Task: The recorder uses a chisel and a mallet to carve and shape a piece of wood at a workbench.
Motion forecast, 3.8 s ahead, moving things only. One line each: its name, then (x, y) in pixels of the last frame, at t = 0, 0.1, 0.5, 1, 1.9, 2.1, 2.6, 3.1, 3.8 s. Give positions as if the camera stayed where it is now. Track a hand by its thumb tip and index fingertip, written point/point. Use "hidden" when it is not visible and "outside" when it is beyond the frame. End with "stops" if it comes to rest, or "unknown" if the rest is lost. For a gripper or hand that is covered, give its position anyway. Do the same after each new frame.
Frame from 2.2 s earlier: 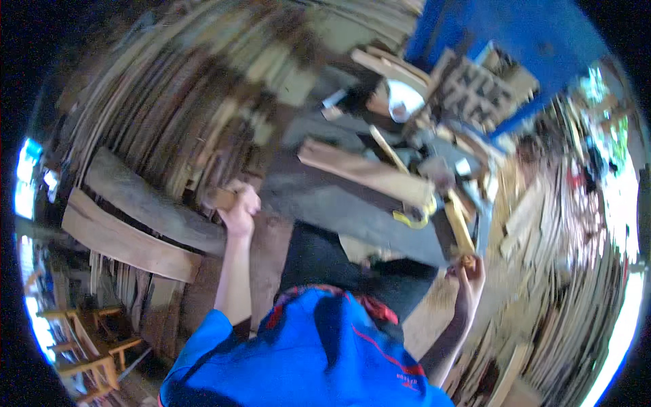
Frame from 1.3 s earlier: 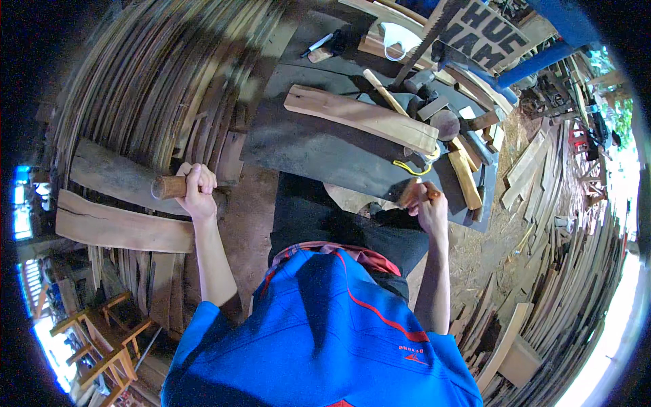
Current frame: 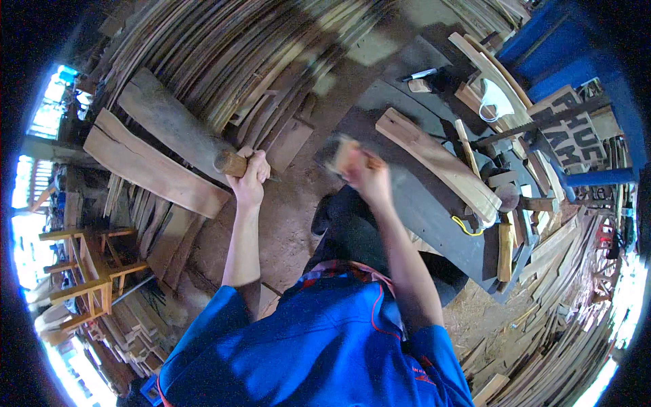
chisel with wooden handle: (241, 167) (237, 167) (243, 171) (290, 163) (314, 151) (314, 148) (349, 147) (315, 153) (332, 153)
paintbrush with orange handle: (355, 158) (319, 145) (426, 213) (400, 183) (433, 229) (454, 253) (469, 329) (432, 272) (464, 312)
left hand: (259, 151)/(252, 166) (255, 149)/(248, 163) (260, 156)/(254, 168) (314, 150)/(304, 162) (336, 147)/(330, 149) (337, 141)/(325, 150) (373, 145)/(356, 152) (338, 154)/(327, 159) (356, 150)/(340, 157)
right hand: (359, 152)/(351, 157) (320, 145)/(313, 144) (437, 218)/(429, 212) (402, 180)/(400, 179) (434, 237)/(435, 229) (453, 258)/(450, 252) (460, 332)/(466, 327) (422, 287)/(428, 274) (462, 308)/(465, 306)

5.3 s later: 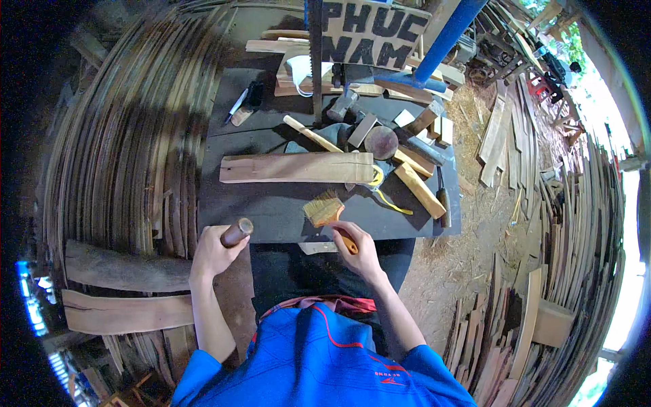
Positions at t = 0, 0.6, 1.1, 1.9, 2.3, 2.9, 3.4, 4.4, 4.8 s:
chisel with wooden handle: (229, 238) (235, 232) (244, 239) (187, 267) (169, 274) (207, 244) (229, 218) (239, 195) (239, 204)
paintbrush with orange handle: (330, 220) (389, 223) (404, 168) (391, 168) stops
flat pale wooden plank: (297, 168) (297, 168) (297, 168) (295, 168) (299, 207) (308, 222) stops
left hand: (246, 239)/(236, 241) (252, 235)/(243, 234) (256, 244)/(250, 240) (209, 256)/(199, 270) (182, 268)/(187, 272) (221, 237)/(221, 246) (245, 213)/(240, 221) (254, 187)/(247, 204) (256, 195)/(248, 210)
right hand: (337, 234)/(337, 226) (396, 234)/(392, 229) (427, 175)/(423, 161) (306, 182)/(306, 144) (311, 220)/(302, 189) (321, 238)/(318, 207) stops

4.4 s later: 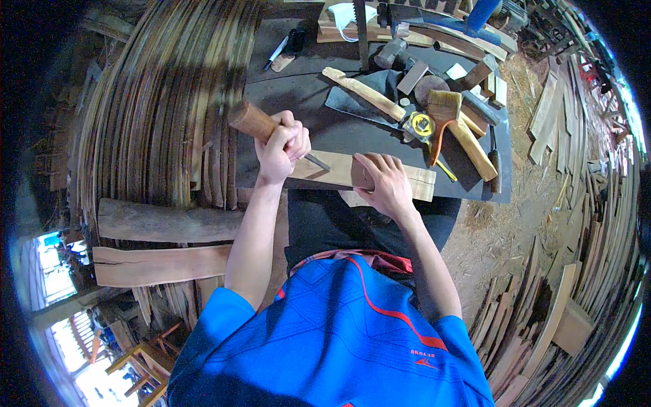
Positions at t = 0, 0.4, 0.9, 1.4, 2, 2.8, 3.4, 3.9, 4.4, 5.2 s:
chisel with wooden handle: (276, 133) (275, 142) (277, 132) (278, 142) (286, 148) (299, 151) (299, 146) (299, 143) (284, 177) (274, 182)
yellowish wooden block mallet: (473, 150) (473, 150) (473, 150) (473, 150) (478, 144) (429, 95) (278, 145) (280, 54) (412, 161) (414, 174)
left hand: (293, 125)/(285, 143) (294, 133)/(285, 149) (297, 124)/(287, 141) (301, 135)/(288, 148) (312, 144)/(297, 155) (327, 146)/(317, 154) (323, 144)/(319, 147) (318, 139)/(317, 145) (312, 178)/(299, 183) (296, 175)/(289, 185)

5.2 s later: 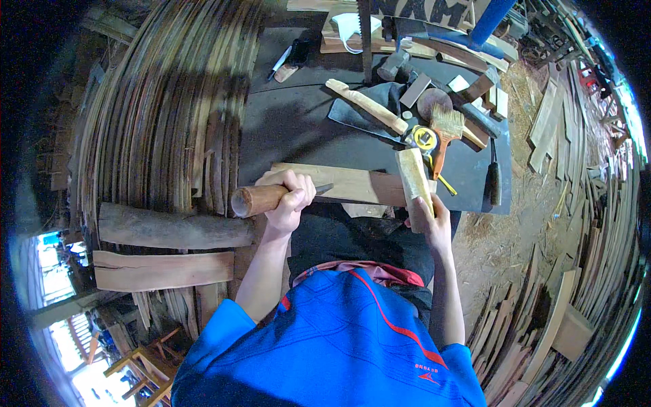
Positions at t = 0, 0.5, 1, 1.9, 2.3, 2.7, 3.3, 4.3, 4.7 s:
chisel with wooden handle: (279, 196) (278, 187) (286, 133) (290, 171) (285, 171) (281, 170) (300, 169) (271, 183) (270, 177)
yellowish wooden block mallet: (416, 187) (415, 187) (415, 187) (413, 183) (270, 171) (212, 138) (358, 86) (378, 128) (378, 127)
left hand: (301, 191)/(293, 200) (297, 182)/(290, 192) (304, 125)/(295, 143) (315, 164)/(303, 175) (308, 161)/(304, 139) (320, 156)/(316, 151) (329, 164)/(316, 175) (291, 176)/(285, 188) (290, 166)/(282, 181)
right hand: (421, 198)/(415, 197) (421, 198)/(416, 197) (421, 198)/(417, 196) (415, 194)/(417, 192) (335, 207)/(328, 129) (298, 202)/(293, 115) (388, 166)/(416, 87) (377, 149)/(392, 135) (378, 148)/(391, 134)

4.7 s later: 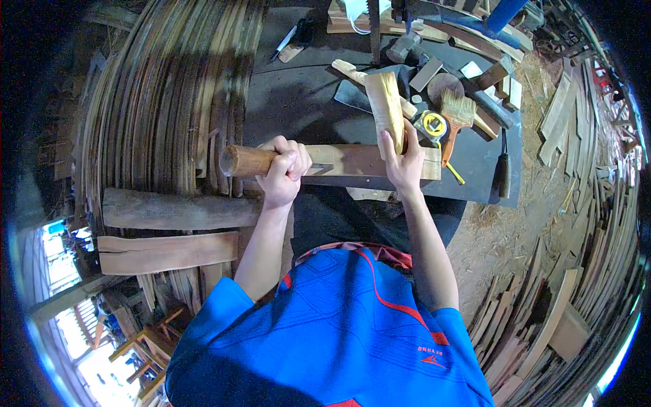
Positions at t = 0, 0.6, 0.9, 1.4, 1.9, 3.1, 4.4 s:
chisel with wooden handle: (272, 163) (276, 136) (275, 146) (282, 154) (296, 155) (298, 158) (273, 123)
yellowish wooden block mallet: (386, 111) (385, 111) (385, 110) (320, 39) (267, 139) (379, 97) (374, 102)
left hand: (293, 151)/(285, 166) (299, 128)/(289, 145) (299, 136)/(289, 151) (309, 144)/(297, 153) (322, 149)/(317, 144) (329, 153)/(318, 164) (297, 124)/(285, 138)
right hand: (385, 132)/(399, 119) (385, 134)/(400, 119) (384, 133)/(398, 117) (364, 125)/(387, 43) (344, 183)/(320, 117) (403, 152)/(414, 104) (380, 123)/(391, 107)

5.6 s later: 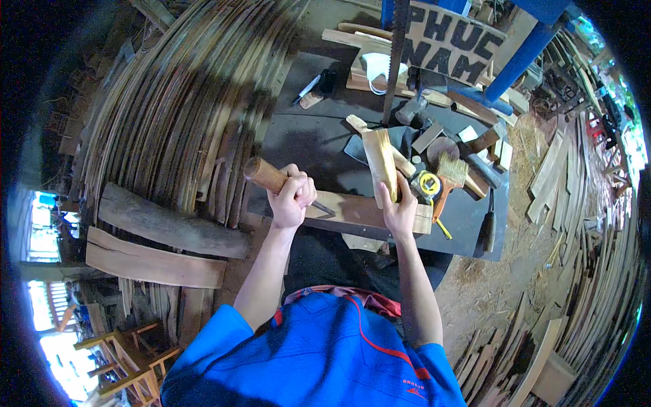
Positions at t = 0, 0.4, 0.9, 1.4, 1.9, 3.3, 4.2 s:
chisel with wooden handle: (283, 186) (287, 181) (300, 190) (291, 185) (297, 176) hidden (280, 205)
yellowish wooden block mallet: (381, 166) (380, 165) (380, 163) (380, 164) (377, 156) (313, 192) (398, 180)
left hand: (302, 175)/(293, 191) (308, 176)/(297, 190) (324, 184)/(310, 197) (311, 179)/(300, 193) (319, 177)/(308, 185) (343, 176)/(338, 179) (300, 197)/(290, 209)
right hand: (382, 184)/(395, 170) (381, 184)/(393, 172) (381, 182)/(392, 168) (381, 183)/(393, 170) (378, 179)/(391, 165) (351, 241)/(363, 183) (405, 200)/(406, 192)

